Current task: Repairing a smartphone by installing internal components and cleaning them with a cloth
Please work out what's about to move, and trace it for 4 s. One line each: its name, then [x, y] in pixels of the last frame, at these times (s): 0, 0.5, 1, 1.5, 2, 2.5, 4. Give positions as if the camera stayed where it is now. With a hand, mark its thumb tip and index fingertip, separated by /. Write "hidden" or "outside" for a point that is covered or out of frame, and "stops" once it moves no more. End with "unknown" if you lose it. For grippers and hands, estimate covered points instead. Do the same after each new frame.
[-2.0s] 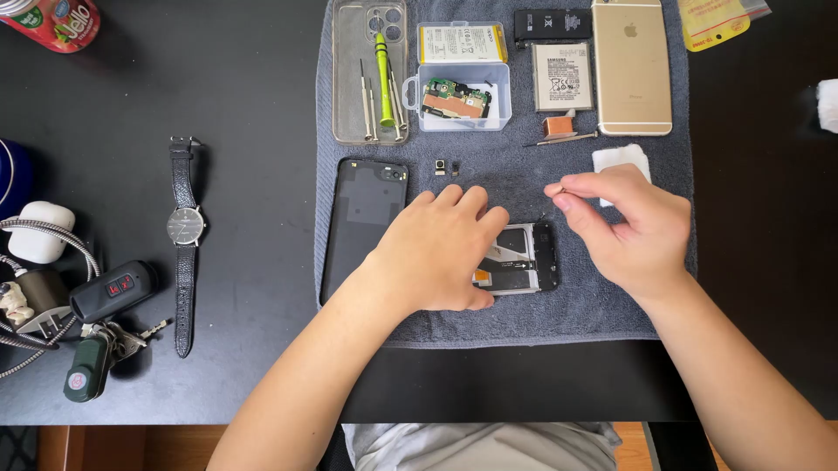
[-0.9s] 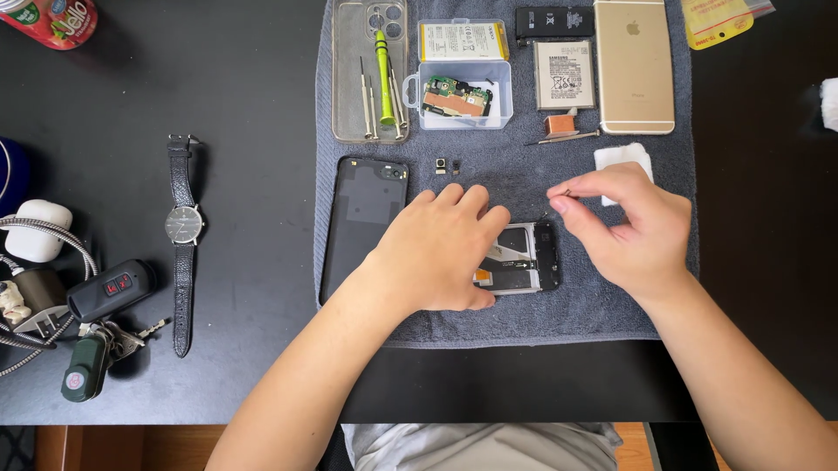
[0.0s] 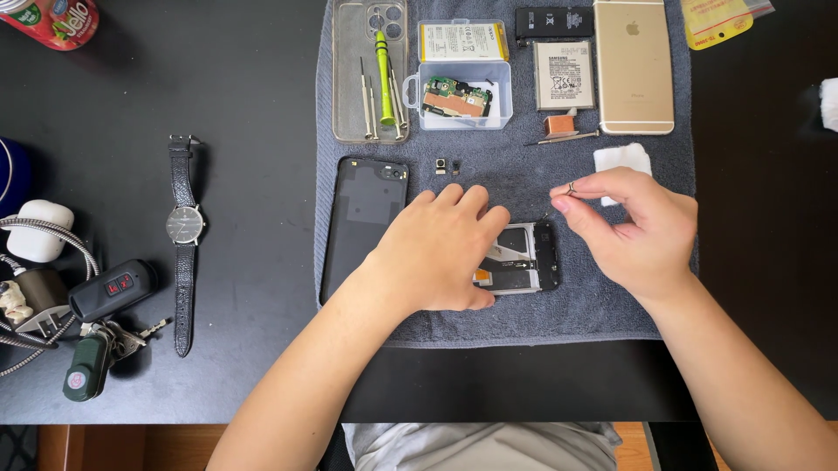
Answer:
small silver precision screwdriver: [562, 199] [560, 199] [560, 199] [559, 198] [558, 195] [558, 195] [579, 185]
left hand: [488, 302]/[489, 229] [487, 302]/[490, 229] [488, 303]/[489, 230] [488, 303]/[489, 230] [489, 302]/[489, 231] [490, 303]/[489, 230] [520, 212]/[520, 222]
right hand: [558, 197]/[579, 190] [555, 195]/[577, 188] [562, 194]/[574, 188] [554, 193]/[574, 185] [562, 196]/[573, 179] [557, 191]/[572, 182] [585, 181]/[606, 164]

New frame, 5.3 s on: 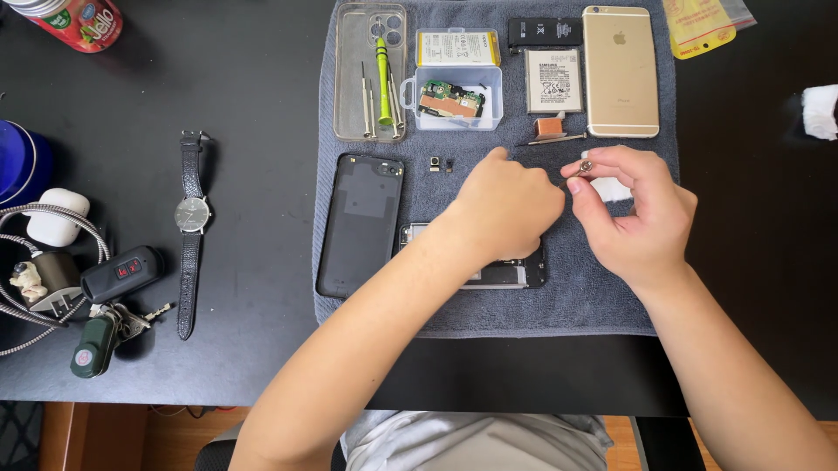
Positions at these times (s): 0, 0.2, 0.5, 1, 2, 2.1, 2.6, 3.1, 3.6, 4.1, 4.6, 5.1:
small silver precision screwdriver: [571, 177] [574, 177] [573, 180] [580, 179] [555, 199] stops
left hand: [530, 220]/[533, 219] [527, 215]/[520, 203] [465, 107]/[426, 97] [420, 105]/[420, 111] [500, 299]/[499, 225] [499, 298]/[499, 224] [499, 298]/[498, 222] [498, 297]/[500, 222] [497, 299]/[498, 222] [497, 298]/[497, 223] stops
right hand: [578, 174]/[596, 159] [581, 174]/[598, 156] [579, 176]/[594, 160] [588, 174]/[596, 164] [557, 193]/[563, 183] [557, 192]/[563, 184] [554, 192]/[559, 184] [556, 190]/[561, 183] [557, 188]/[566, 184] stops

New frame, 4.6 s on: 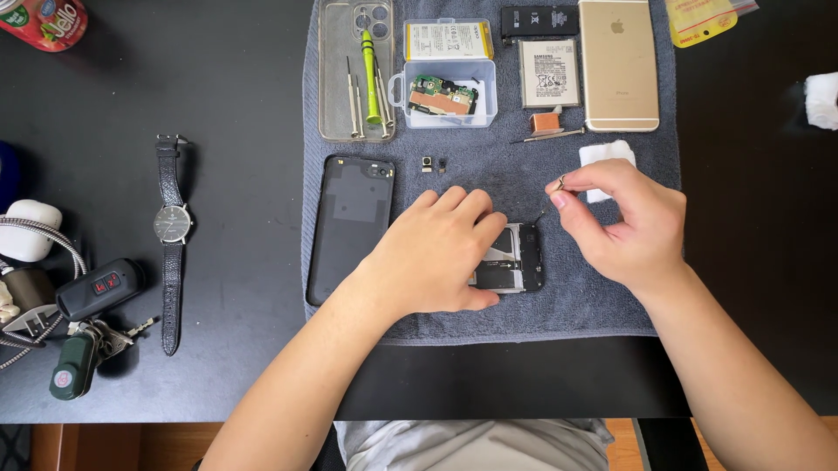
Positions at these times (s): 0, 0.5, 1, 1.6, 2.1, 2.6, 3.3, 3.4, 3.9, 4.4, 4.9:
right hand: [556, 189]/[564, 183] [559, 189]/[568, 184] [558, 189]/[566, 185] [560, 193]/[576, 201] [556, 195]/[571, 196] stops

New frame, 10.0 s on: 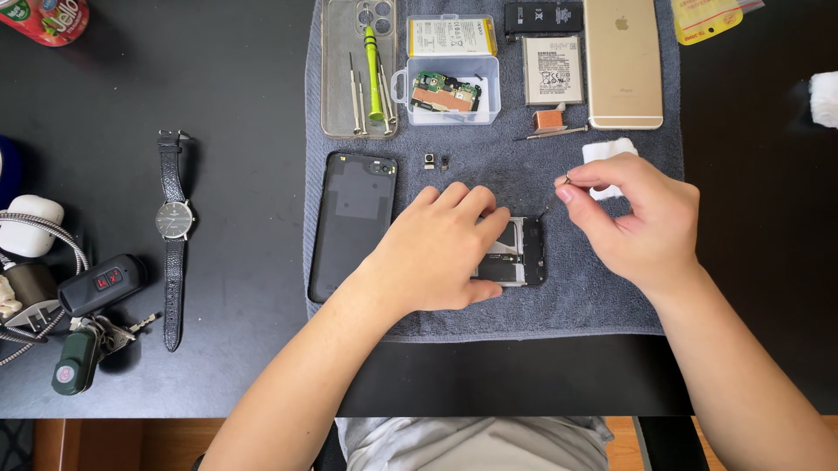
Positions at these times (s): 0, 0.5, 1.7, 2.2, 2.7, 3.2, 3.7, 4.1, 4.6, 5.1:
small silver precision screwdriver: [558, 194] [556, 195] [559, 191] [557, 184] [559, 184] [566, 184] [581, 190] [591, 178] [591, 179] [597, 181]
left hand: [496, 293]/[497, 222] [496, 294]/[497, 221] [494, 293]/[496, 221] [493, 291]/[497, 216] [499, 283]/[504, 209] [489, 286]/[496, 210] [512, 205]/[518, 215] [533, 202]/[530, 220] [540, 203]/[535, 223] [541, 203]/[538, 219]
right hand: [564, 184]/[574, 180] [560, 184]/[571, 182] [563, 179]/[575, 173] [560, 175]/[572, 164] [559, 171]/[570, 163] [569, 172]/[581, 167] [587, 164]/[597, 161] [598, 159]/[606, 160] [604, 156]/[610, 157] [609, 155]/[614, 160]

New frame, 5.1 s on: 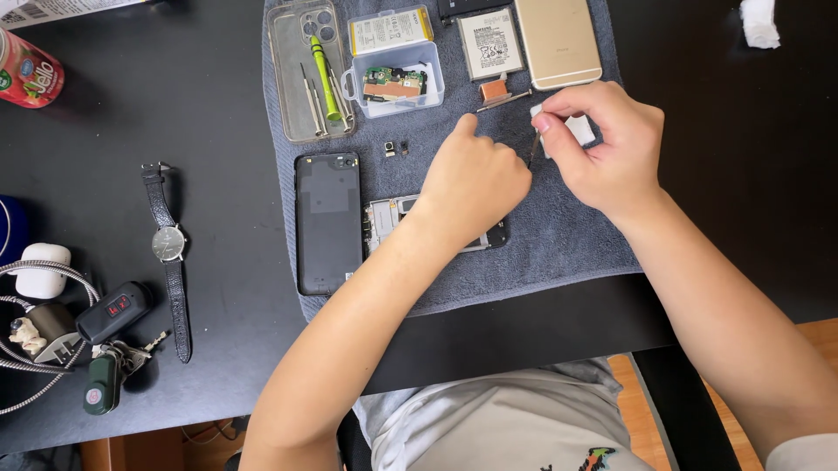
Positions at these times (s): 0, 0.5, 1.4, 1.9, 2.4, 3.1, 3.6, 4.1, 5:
small silver precision screwdriver: [537, 137] [535, 145] [531, 152] [489, 199] stops
left hand: [501, 170]/[502, 186] [451, 130]/[455, 132] [418, 137]/[413, 125] [465, 246]/[467, 180] [468, 238]/[465, 178] stops
right hand: [542, 111]/[547, 115] [544, 112]/[546, 117] [536, 122]/[537, 129] [491, 184]/[491, 177] [494, 189]/[494, 188] [493, 192]/[498, 195] [493, 196]/[499, 204] [490, 199]/[493, 208] [488, 195]/[490, 194]

